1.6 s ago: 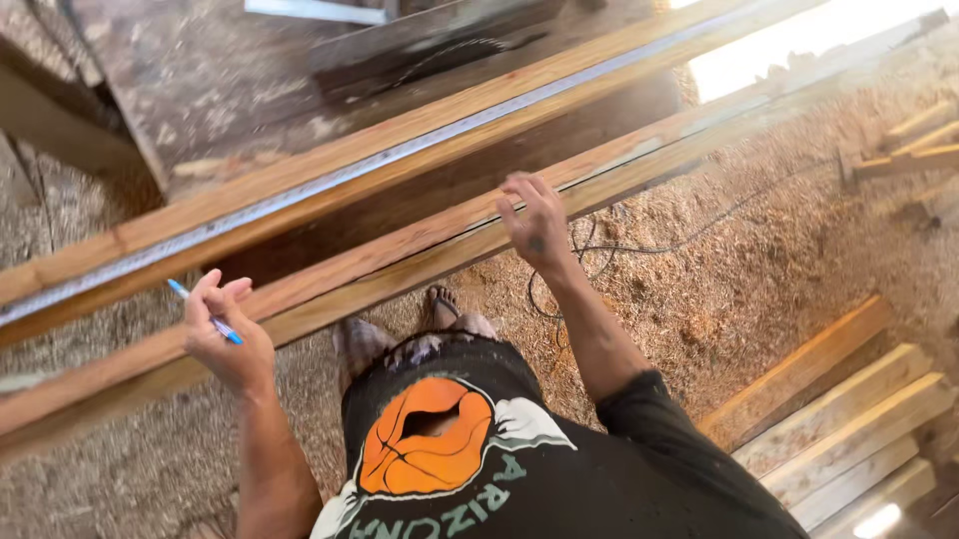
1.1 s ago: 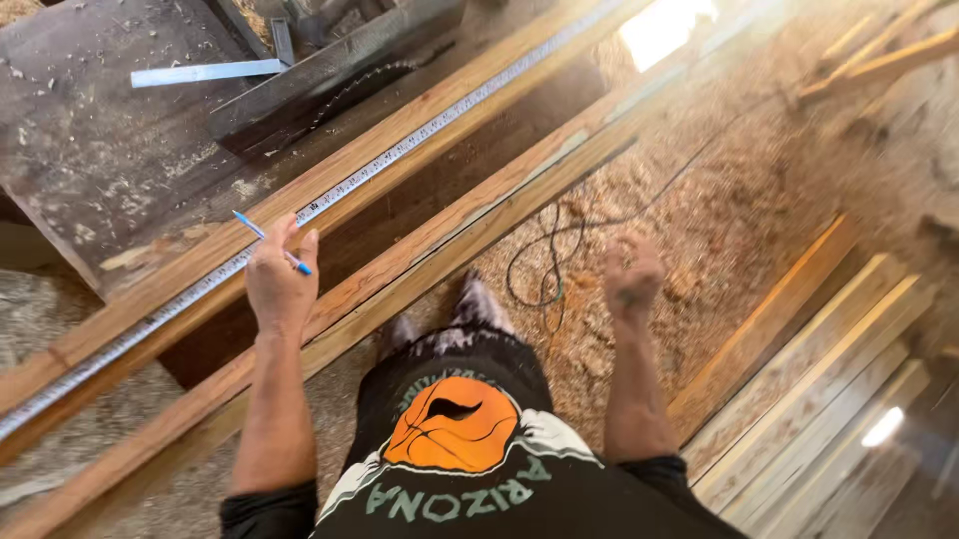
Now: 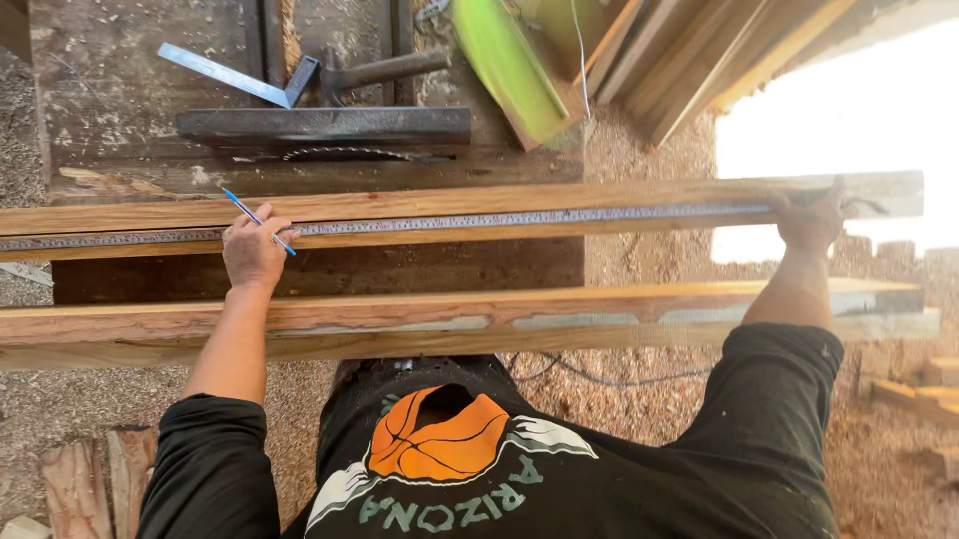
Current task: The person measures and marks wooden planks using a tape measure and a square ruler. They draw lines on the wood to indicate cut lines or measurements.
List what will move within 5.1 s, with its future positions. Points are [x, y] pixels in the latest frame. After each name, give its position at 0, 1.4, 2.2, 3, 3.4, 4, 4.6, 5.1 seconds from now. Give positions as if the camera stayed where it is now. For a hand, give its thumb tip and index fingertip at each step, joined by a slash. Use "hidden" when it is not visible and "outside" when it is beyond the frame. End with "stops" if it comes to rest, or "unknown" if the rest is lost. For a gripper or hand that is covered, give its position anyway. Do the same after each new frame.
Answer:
blue and white pen: [258, 222] outside outside [28, 208] [159, 296] [40, 512] outside [140, 514]
tape measure: [509, 219] [415, 267] [362, 194] [404, 205] [345, 225] [327, 124] [305, 1] [305, 1]
steel try square with black handle: [237, 79] [237, 79] [237, 79] [237, 79] [237, 79] [237, 79] [233, 77] outside
left hand: [304, 229]/[291, 216] [1, 467]/[5, 459] outside [64, 219]/[60, 224] [179, 305]/[169, 311] [59, 475]/[56, 473] outside [137, 498]/[141, 498]
right hand: [767, 187]/[854, 163] [382, 285]/[413, 261] [317, 194]/[349, 177] [368, 200]/[395, 194] [279, 238]/[304, 210] [358, 74]/[372, 42] [313, 97]/[308, 83] [110, 165]/[97, 150]

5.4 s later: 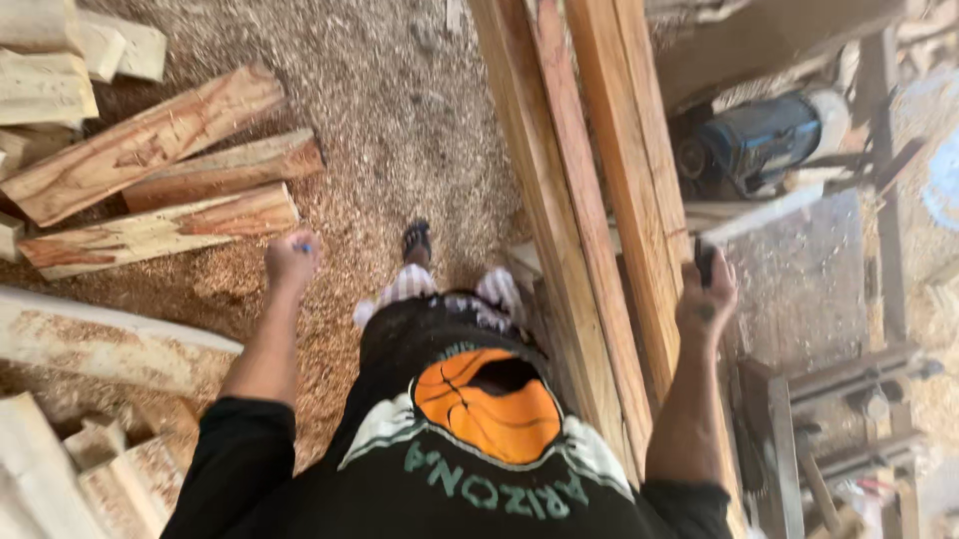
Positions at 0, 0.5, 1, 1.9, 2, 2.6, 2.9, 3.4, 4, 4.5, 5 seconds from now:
blue and white pen: [304, 247] [291, 143] outside outside outside outside outside outside outside outside outside
steel try square with black handle: [746, 223] [658, 39] outside outside outside outside outside outside outside outside [662, 44]
left hand: [319, 240]/[318, 235] [319, 119]/[318, 118] outside outside outside outside outside outside outside outside outside
right hand: [688, 264]/[697, 251] [599, 116]/[613, 89] [557, 77]/[575, 45] [531, 86]/[549, 58] [531, 86]/[549, 58] [530, 83]/[546, 59] [530, 80]/[546, 59] [539, 76]/[551, 45] [541, 67]/[553, 44] [538, 63]/[557, 43] [655, 167]/[643, 164]

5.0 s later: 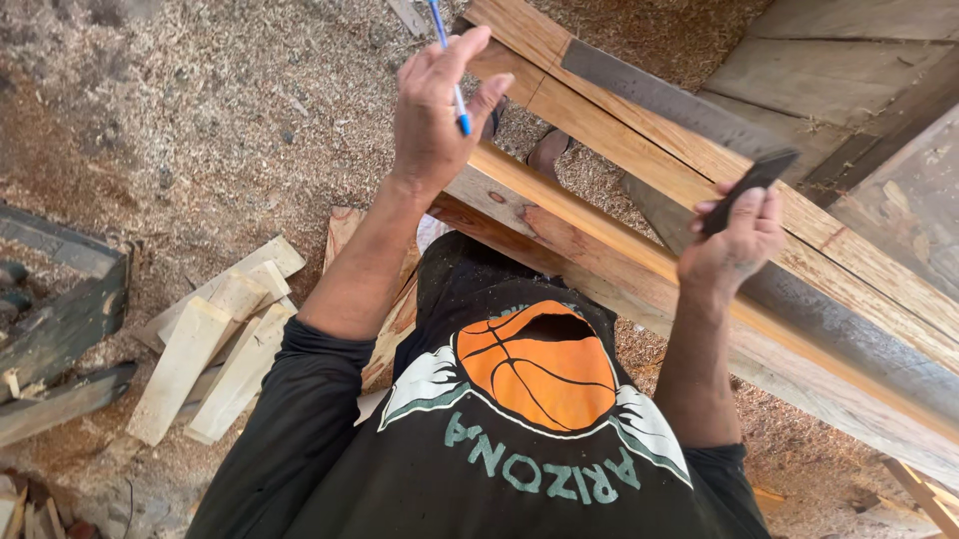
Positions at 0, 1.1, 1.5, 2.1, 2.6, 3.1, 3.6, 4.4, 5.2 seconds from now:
blue and white pen: [451, 67] [523, 47] [523, 47] [521, 41] outside [671, 205] [652, 372] [536, 352] [445, 263]
steel try square with black handle: [682, 108] [634, 125] [635, 125] [631, 123] [645, 121] [687, 278] [576, 373] [451, 332] [405, 242]
left hand: [505, 82]/[488, 39] [562, 85]/[538, 50] [564, 83]/[540, 49] [561, 77]/[536, 44] [554, 45]/[544, 11] [664, 244]/[671, 222] [618, 372]/[630, 376] [511, 352]/[514, 348] [426, 265]/[431, 266]
right hand: [758, 188]/[739, 185] [687, 186]/[678, 190] [684, 187]/[676, 190] [680, 183]/[672, 186] [708, 173]/[689, 172] [691, 321]/[686, 312] [540, 369]/[536, 360] [408, 318]/[409, 310] [390, 226]/[387, 222]

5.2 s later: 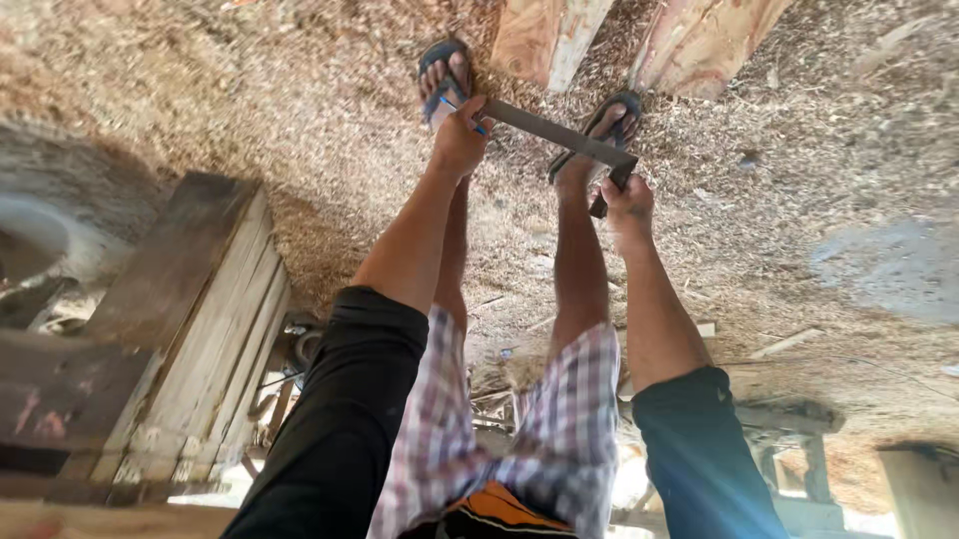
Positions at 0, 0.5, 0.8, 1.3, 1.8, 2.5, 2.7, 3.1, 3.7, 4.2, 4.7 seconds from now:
blue and white pen: [465, 117] [477, 82] [481, 79] [473, 90] [429, 314] outside outside outside [442, 506] [433, 501] [433, 498]
steel try square with black handle: [562, 136] [562, 87] [562, 87] [558, 102] [541, 309] [200, 536] outside outside [348, 470] [342, 457] [342, 453]
left hand: [509, 90]/[500, 54] [510, 65]/[491, 23] [517, 66]/[496, 20] [521, 93]/[499, 47] [452, 299]/[443, 295] outside outside outside [403, 500]/[428, 505] [398, 499]/[422, 501] [398, 499]/[420, 496]
right hand: [593, 159]/[599, 162] [598, 102]/[604, 102] [600, 104]/[604, 108] [597, 125]/[595, 130] [587, 309]/[591, 302] [206, 476]/[213, 448] outside outside [288, 494]/[292, 475] [286, 484]/[276, 469] [286, 480]/[277, 466]

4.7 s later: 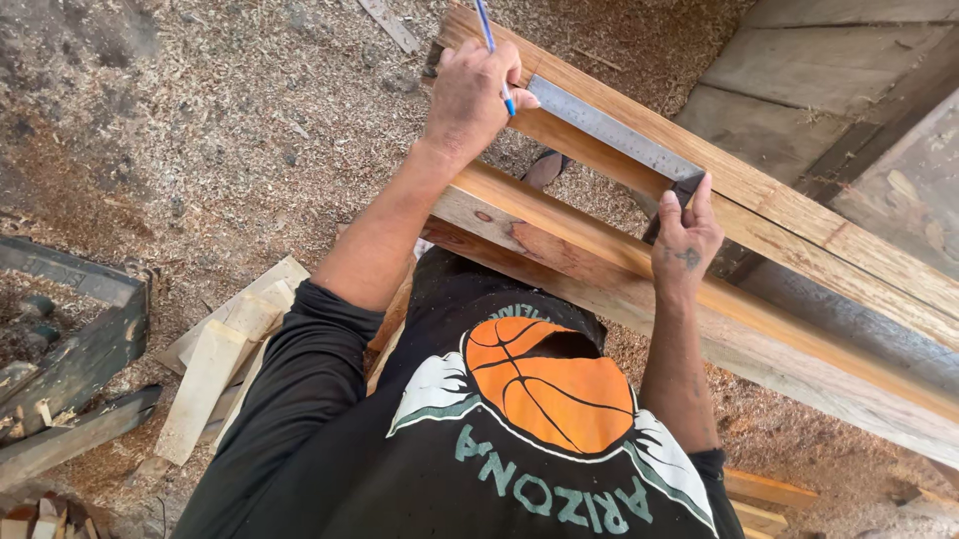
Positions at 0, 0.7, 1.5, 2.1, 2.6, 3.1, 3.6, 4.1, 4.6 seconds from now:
blue and white pen: [496, 55] [596, 102] [590, 95] [573, 84] [580, 90] [494, 29] [502, 38] [482, 18] [557, 130]
steel try square with black handle: [620, 136] [621, 138] [618, 130] [617, 130] [616, 130] [602, 119] [607, 119] [617, 120] [739, 95]
left hand: [545, 99]/[512, 83] [620, 105]/[615, 108] [616, 99]/[607, 104] [602, 91]/[593, 100] [604, 88]/[596, 100] [524, 35]/[516, 49] [531, 40]/[523, 54] [517, 13]/[516, 31] [599, 113]/[608, 94]
right hand: [668, 195]/[706, 170] [655, 183]/[696, 162] [653, 178]/[693, 156] [654, 178]/[693, 156] [654, 179]/[693, 157] [657, 179]/[696, 154] [661, 180]/[697, 156] [682, 180]/[701, 166] [659, 195]/[699, 172]

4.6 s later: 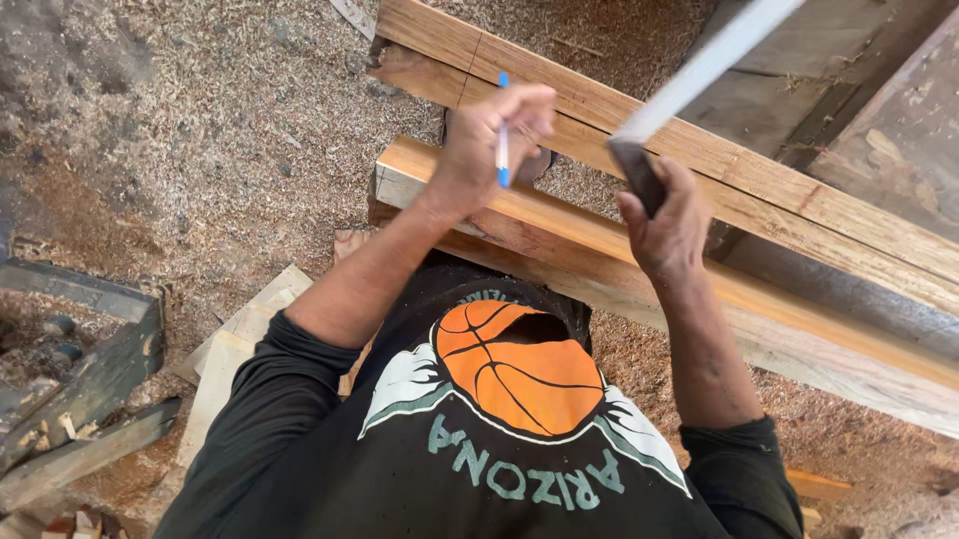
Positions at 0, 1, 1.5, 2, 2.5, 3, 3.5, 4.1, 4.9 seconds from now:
blue and white pen: [503, 130] [517, 159] [537, 151] [551, 142] [562, 136] [564, 142] [532, 141] [538, 136] [521, 198]
steel try square with black handle: [692, 79] [601, 87] [605, 88] [606, 83] [606, 80] [606, 82] [602, 85] [593, 83] [595, 80]
left hand: [541, 109]/[552, 90] [534, 151]/[543, 124] [556, 157]/[560, 126] [570, 145]/[567, 106] [579, 140]/[577, 99] [577, 146]/[577, 111] [547, 144]/[549, 104] [554, 139]/[553, 100] [534, 194]/[532, 177]
right hand: [625, 186]/[661, 160] [589, 195]/[594, 171] [586, 195]/[593, 175] [584, 194]/[591, 174] stops

